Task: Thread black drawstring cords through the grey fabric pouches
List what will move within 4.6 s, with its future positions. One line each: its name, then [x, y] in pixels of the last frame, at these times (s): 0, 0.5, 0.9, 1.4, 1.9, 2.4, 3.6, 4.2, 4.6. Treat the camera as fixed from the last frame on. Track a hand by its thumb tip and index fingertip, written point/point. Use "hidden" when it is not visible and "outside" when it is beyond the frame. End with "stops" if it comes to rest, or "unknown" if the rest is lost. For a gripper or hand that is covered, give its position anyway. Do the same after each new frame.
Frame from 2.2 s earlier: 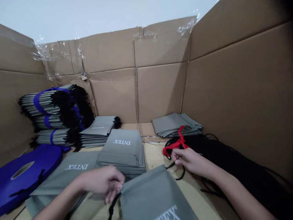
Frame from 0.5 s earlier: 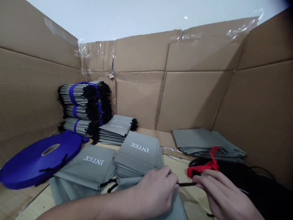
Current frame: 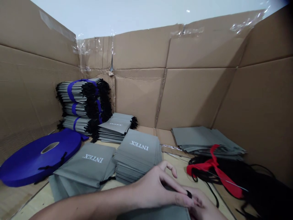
grey INTEX fabric pouch: [158, 213] [153, 214] [147, 216] [150, 219] outside outside outside outside outside
black drawstring cord: [189, 194] [180, 184] [181, 197] [175, 178] [183, 187] [187, 193] [181, 185] [185, 191] [186, 195]
left hand: [196, 208]/[198, 200] [171, 187]/[174, 184] [170, 197]/[171, 195] [176, 176]/[172, 189] [190, 189]/[183, 196] [191, 193]/[183, 191] [187, 190]/[166, 180] [188, 192]/[167, 183] [193, 196]/[170, 187]
right hand: [175, 193]/[175, 204] [183, 188]/[186, 201] [180, 197]/[188, 207] [176, 181]/[175, 177] [183, 190]/[184, 194] [191, 190]/[187, 196] [180, 189]/[178, 190] [185, 191]/[183, 190] [190, 193]/[186, 200]

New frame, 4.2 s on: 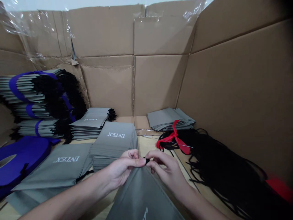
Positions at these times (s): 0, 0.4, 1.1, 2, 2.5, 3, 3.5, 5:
grey INTEX fabric pouch: [142, 199] [144, 200] [149, 199] [146, 198] [134, 201] [139, 201] [131, 198] [126, 184]
black drawstring cord: [146, 161] [148, 163] [147, 156] [145, 159] [150, 158] [150, 154] [145, 161] [148, 155]
left hand: [147, 161]/[135, 159] [150, 162]/[137, 162] [149, 158]/[135, 159] [150, 162]/[136, 161] [151, 166]/[148, 163] [145, 158]/[144, 162] [144, 163]/[147, 166] [142, 158]/[142, 162]
right hand: [147, 161]/[146, 160] [151, 161]/[148, 167] [146, 157]/[151, 160] [148, 164]/[148, 170] [155, 152]/[156, 154] [156, 147]/[159, 150] [144, 162]/[150, 174] [152, 149]/[157, 160]

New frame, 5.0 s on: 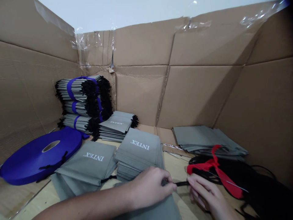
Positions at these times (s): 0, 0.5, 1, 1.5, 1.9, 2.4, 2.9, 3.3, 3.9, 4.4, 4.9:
grey INTEX fabric pouch: [153, 211] [155, 210] [154, 200] [150, 206] [149, 212] [155, 212] [163, 212] [167, 218] outside outside outside
black drawstring cord: [181, 183] [183, 183] [181, 180] [178, 188] [176, 189] [176, 179] [181, 184] [184, 190] [186, 195] [186, 198] [181, 189]
left hand: [176, 186]/[174, 189] [175, 186]/[177, 192] [185, 191]/[181, 188] [173, 192]/[175, 202] [169, 195]/[172, 194] [176, 180]/[174, 190] [185, 185]/[181, 195] [189, 192]/[186, 200] [186, 197]/[177, 192] [188, 202]/[175, 187] [184, 194]/[168, 180]
right hand: [187, 177]/[192, 193] [192, 174]/[194, 189] [185, 175]/[188, 189] [170, 191]/[175, 203] [174, 189]/[186, 203] [178, 181]/[176, 181] [182, 191]/[179, 185] [186, 194]/[180, 193] [188, 194]/[184, 200] [194, 202]/[184, 203] [183, 180]/[181, 184]

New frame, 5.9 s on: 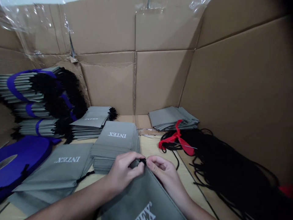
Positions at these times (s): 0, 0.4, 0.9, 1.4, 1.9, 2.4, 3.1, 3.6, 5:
grey INTEX fabric pouch: [141, 199] [142, 198] [143, 201] [146, 199] [142, 197] [138, 197] [132, 196] [131, 195] [127, 203]
black drawstring cord: [143, 161] [146, 162] [148, 164] [148, 166] [147, 165] [150, 170] [149, 172] [148, 172] [153, 170]
left hand: [141, 161]/[145, 159] [144, 164]/[146, 163] [145, 165]/[147, 166] [144, 167]/[142, 172] [143, 166]/[142, 168] [147, 171]/[142, 174] [145, 174]/[143, 171] [146, 174]/[144, 169] [147, 172]/[145, 177]

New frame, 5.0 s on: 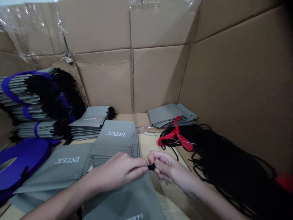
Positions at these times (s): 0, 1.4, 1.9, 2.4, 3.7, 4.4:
grey INTEX fabric pouch: [126, 200] [132, 200] [133, 201] [132, 202] [134, 198] [131, 198]
black drawstring cord: [152, 167] [145, 161] [147, 162] [144, 166] [147, 160] [147, 159]
left hand: [146, 169]/[144, 174] [145, 162]/[140, 171] [148, 166]/[143, 173] [148, 172]/[143, 174] [146, 161]/[136, 169] [148, 164]/[145, 167]
right hand: [152, 158]/[153, 165] [147, 160]/[148, 168] [149, 159]/[151, 167] [143, 164]/[154, 176] [148, 155]/[156, 167] [147, 157]/[152, 168]

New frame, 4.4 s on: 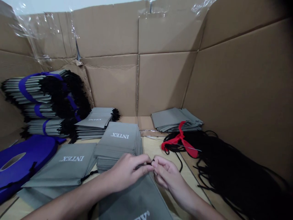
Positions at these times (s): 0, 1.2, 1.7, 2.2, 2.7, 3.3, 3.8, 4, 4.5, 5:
grey INTEX fabric pouch: [135, 200] [131, 203] [132, 198] [130, 192] [129, 195] [127, 205] [122, 206] [124, 204] [134, 203] [132, 201]
black drawstring cord: [152, 163] [148, 168] [152, 167] [152, 166] [151, 163] [150, 168] [148, 166] [148, 163] [153, 164] [153, 164]
left hand: [153, 167]/[149, 171] [155, 174]/[147, 175] [151, 166]/[149, 173] [150, 168]/[143, 175] [152, 166]/[149, 169] [154, 174]/[150, 171] [149, 171]/[147, 169] [151, 166]/[146, 172] [152, 168]/[148, 176] [152, 167]/[146, 174]
right hand: [152, 160]/[156, 172] [148, 164]/[154, 179] [151, 160]/[163, 178] [153, 158]/[159, 169] [157, 153]/[153, 171] [153, 156]/[148, 173] [147, 163]/[154, 174] [147, 162]/[153, 174] [154, 161]/[157, 173] [154, 156]/[158, 170]

